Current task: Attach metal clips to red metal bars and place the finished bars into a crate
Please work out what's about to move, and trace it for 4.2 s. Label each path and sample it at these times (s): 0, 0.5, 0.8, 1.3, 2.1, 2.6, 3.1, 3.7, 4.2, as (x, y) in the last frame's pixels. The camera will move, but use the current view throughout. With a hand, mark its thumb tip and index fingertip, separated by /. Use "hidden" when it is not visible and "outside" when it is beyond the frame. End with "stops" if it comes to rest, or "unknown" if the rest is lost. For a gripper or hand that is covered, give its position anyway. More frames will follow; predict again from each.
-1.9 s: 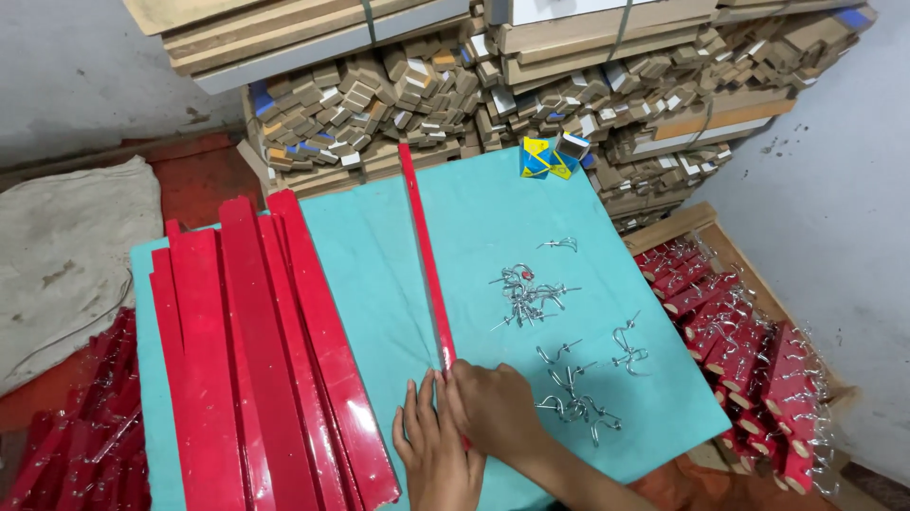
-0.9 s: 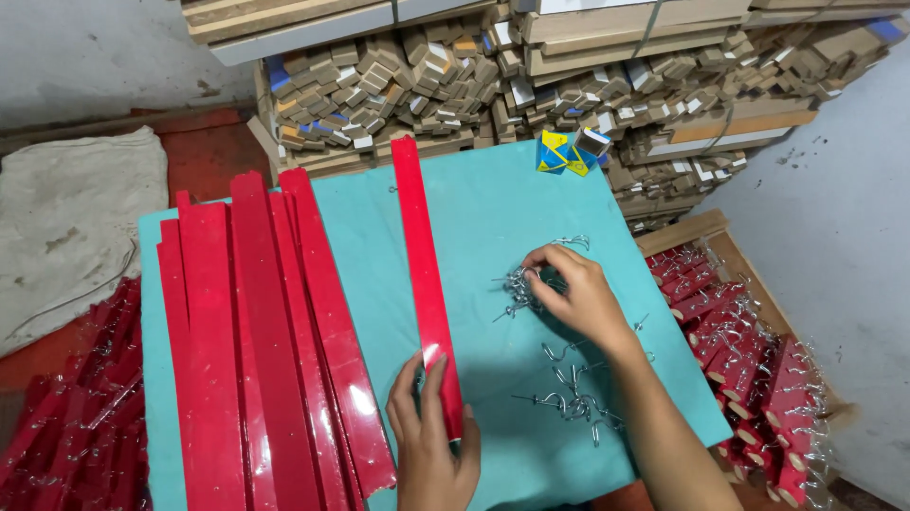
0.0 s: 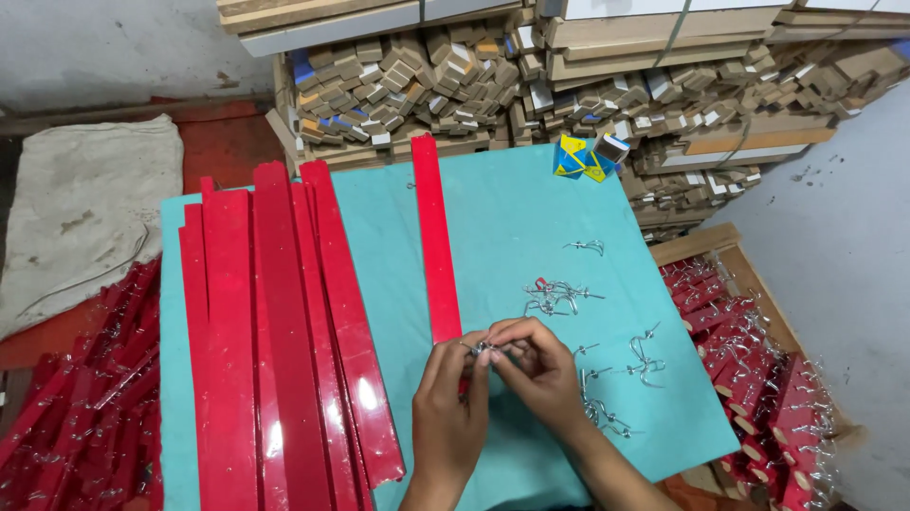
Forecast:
bunch of metal hooks: (483, 349) (484, 364) (486, 360) (485, 360) (504, 375) (523, 364) (509, 355) (491, 364) (422, 369)
left hand: (484, 357)/(488, 340) (475, 352)/(486, 340) (477, 351)/(491, 350) (466, 345)/(477, 347) (446, 352)/(468, 347) (528, 388)/(520, 368) (519, 379)/(522, 378) (484, 376)/(488, 387) (418, 377)/(434, 391)
right hand: (493, 354)/(495, 346) (491, 382)/(483, 337) (494, 362)/(490, 345) (500, 367)/(513, 368) (543, 362)/(541, 361) (550, 353)/(548, 350) (527, 363)/(541, 369) (512, 375)/(497, 357) (466, 398)/(483, 392)

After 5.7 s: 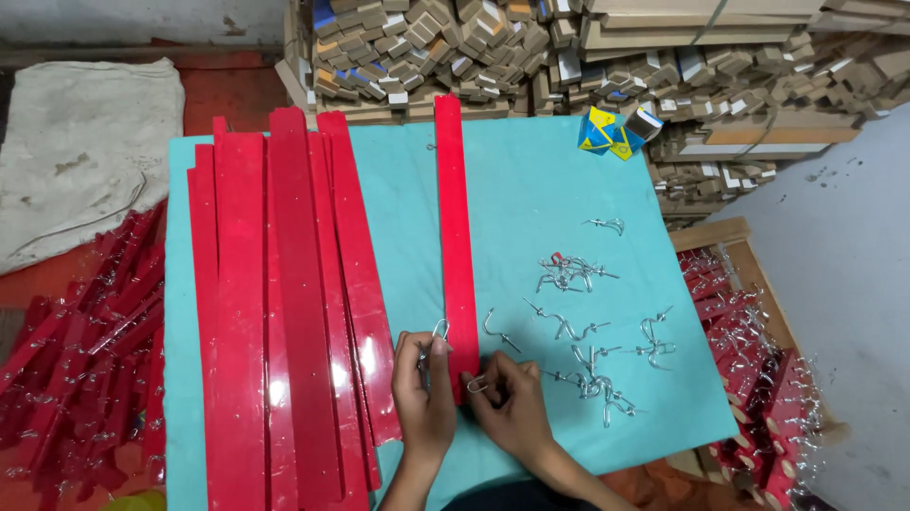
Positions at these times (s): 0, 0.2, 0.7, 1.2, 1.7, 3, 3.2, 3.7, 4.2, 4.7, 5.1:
red bar: (456, 244) (467, 257) (471, 265) (471, 265) (471, 265) (473, 274) (476, 285) stops
bunch of metal hooks: (434, 338) (434, 345) (469, 365) (438, 367) hidden (444, 347) (442, 344) hidden hidden hidden hidden
metal hook: (476, 383) (495, 402) (510, 432) stops
metal hook: hidden hidden (493, 338) (502, 317) (502, 316) (492, 338) (496, 352) stops
metal hook: hidden hidden hidden hidden hidden hidden hidden hidden (502, 304) (505, 249) (502, 251)
left hand: (436, 343)/(448, 355) (433, 343)/(449, 351) (499, 355)/(503, 338) (456, 345)/(467, 324) (477, 357)/(479, 327) (452, 342)/(439, 305) (419, 334)/(416, 293) (507, 335)/(453, 257) (521, 329)/(486, 242) (531, 346)/(480, 283) (540, 372)/(477, 288)
right hand: (465, 379)/(492, 396) (484, 393)/(514, 404) (495, 352)/(492, 362) (504, 312)/(489, 325) (502, 311)/(491, 332) (492, 335)/(482, 346) (496, 374)/(476, 356) (494, 332)/(486, 323) (492, 318)/(494, 313) (490, 261)/(490, 263) (490, 262)/(490, 266)

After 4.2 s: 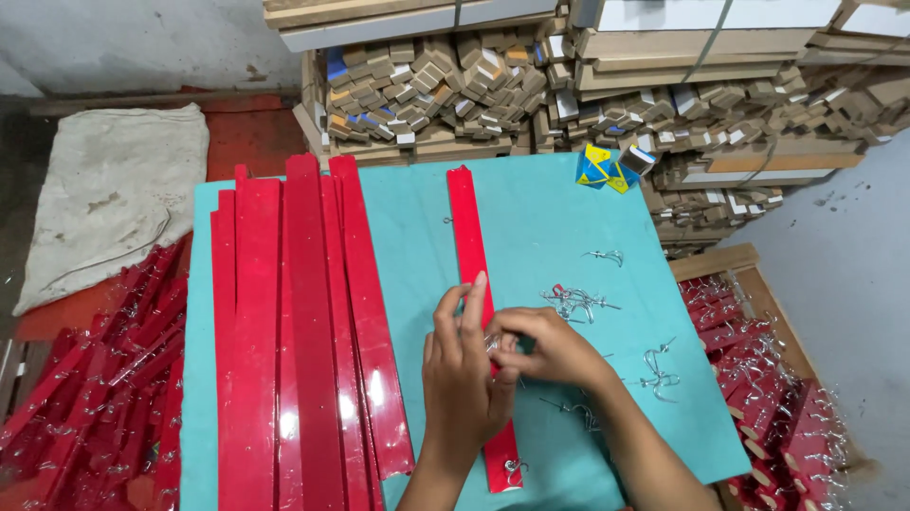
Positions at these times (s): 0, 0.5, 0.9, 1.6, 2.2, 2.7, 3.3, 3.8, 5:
metal hook: (495, 342) (502, 286) (499, 288) (492, 292) (481, 305) (483, 317) stops
metal hook: hidden hidden hidden hidden hidden hidden (513, 257) (493, 237) (475, 240)
left hand: (513, 367)/(481, 282) (530, 380)/(480, 318) (542, 406)/(477, 323) (533, 410)/(473, 320) (523, 410)/(472, 325) (513, 402)/(471, 328) (508, 413)/(477, 343) (519, 406)/(476, 342) (520, 409)/(479, 343)
right hand: (492, 352)/(494, 347) (491, 296)/(491, 298) (490, 297)/(490, 301) (483, 299)/(491, 303) (472, 309)/(497, 317) (523, 344)/(508, 325) (530, 254)/(545, 259) (492, 222)/(498, 227) (477, 233)/(485, 248)

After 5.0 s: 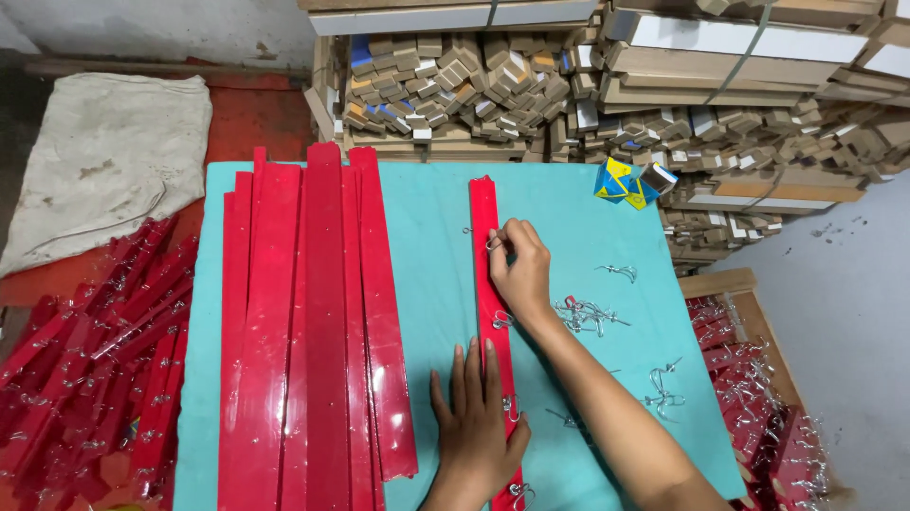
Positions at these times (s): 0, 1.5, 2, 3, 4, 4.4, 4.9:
red bar: (493, 336) (493, 336) (493, 336) (493, 336) (493, 336) (493, 336) (533, 334)
metal hook: hidden (539, 418) (548, 345) (503, 185) (490, 188) (551, 204) (647, 229)
left hand: (524, 416)/(491, 346) (513, 411)/(517, 411) (527, 404)/(508, 365) (529, 423)/(503, 352) (509, 420)/(503, 352) (515, 416)/(506, 357) (525, 430)/(514, 362)
right hand: (497, 236)/(504, 252) (560, 405)/(527, 407) (525, 328)/(547, 350) (500, 163)/(505, 197) (482, 210)/(490, 176) (478, 130)/(505, 172) (566, 139)/(573, 120)

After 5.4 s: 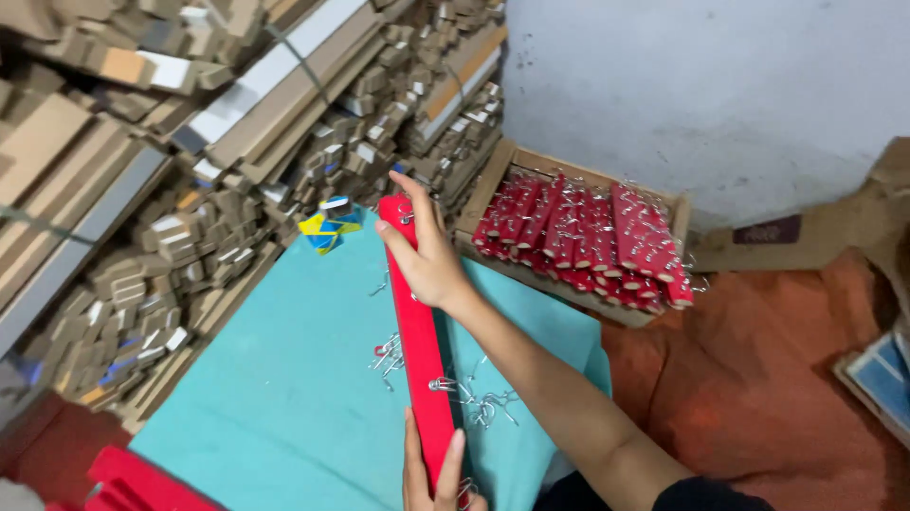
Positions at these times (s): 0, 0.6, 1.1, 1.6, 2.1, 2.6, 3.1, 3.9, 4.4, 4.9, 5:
red bar: (425, 362) (579, 261) (625, 202) (616, 213) (623, 212) (622, 212) (622, 212) hidden hidden hidden hidden
red bar: outside outside outside outside outside outside outside outside outside (352, 430) (353, 428)
metal hook: (466, 490) (570, 385) hidden hidden hidden hidden hidden hidden hidden hidden hidden
metal hook: (442, 385) (563, 297) hidden hidden hidden hidden hidden hidden hidden hidden hidden
metal hook: (415, 312) (578, 211) hidden hidden hidden hidden hidden hidden hidden hidden hidden
metal hook: (407, 217) (577, 168) hidden hidden hidden hidden hidden hidden hidden hidden hidden
left hand: (453, 494)/(460, 434) (592, 372)/(591, 299) (642, 234)/(633, 188) (623, 242)/(614, 209) (630, 235)/(618, 207) (570, 223)/(559, 215) (522, 298)/(513, 274) outside outside outside (389, 494)/(338, 480)
right hand: (385, 223)/(393, 176) (585, 161)/(572, 146) (620, 163)/(612, 164) (614, 212)/(603, 189) (612, 208)/(608, 198) (576, 207)/(566, 206) (506, 274)/(508, 285) outside outside (412, 480)/(413, 451) (409, 478)/(414, 453)

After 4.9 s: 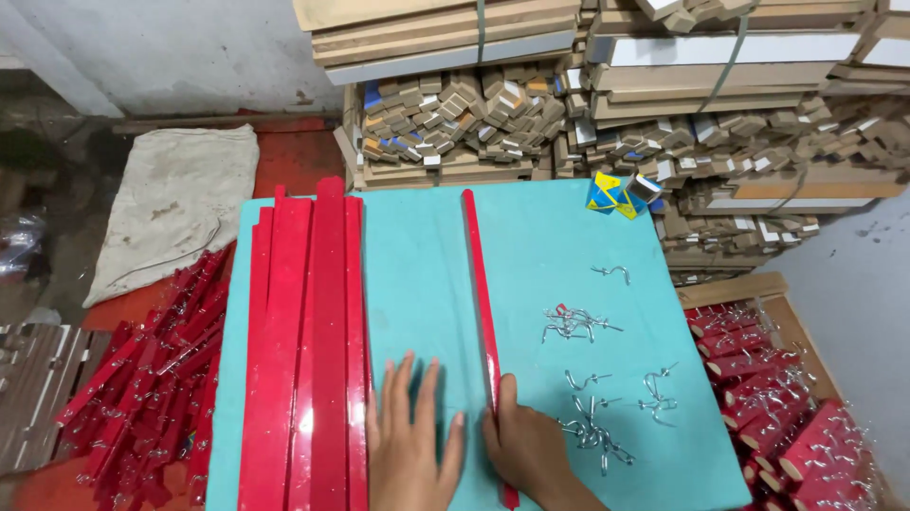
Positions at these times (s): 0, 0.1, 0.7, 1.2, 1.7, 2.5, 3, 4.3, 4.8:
red bar: (485, 335) (487, 334) (487, 321) (492, 333) (492, 335) (487, 337) (489, 324) (489, 317) (490, 315)
left hand: (458, 415)/(436, 363) (486, 403)/(465, 354) (494, 380)/(479, 337) (493, 377)/(483, 340) (492, 382)/(484, 345) (473, 295)/(467, 266) (480, 268)/(462, 242) (489, 272)/(467, 236) (487, 274)/(467, 237)
right hand: (485, 411)/(501, 395) (486, 407)/(501, 398) (580, 367)/(575, 368) (574, 331)/(573, 312) (598, 371)/(590, 371) (606, 326)/(606, 316) (559, 303)/(554, 295) (477, 235)/(482, 231) (483, 245)/(479, 221)

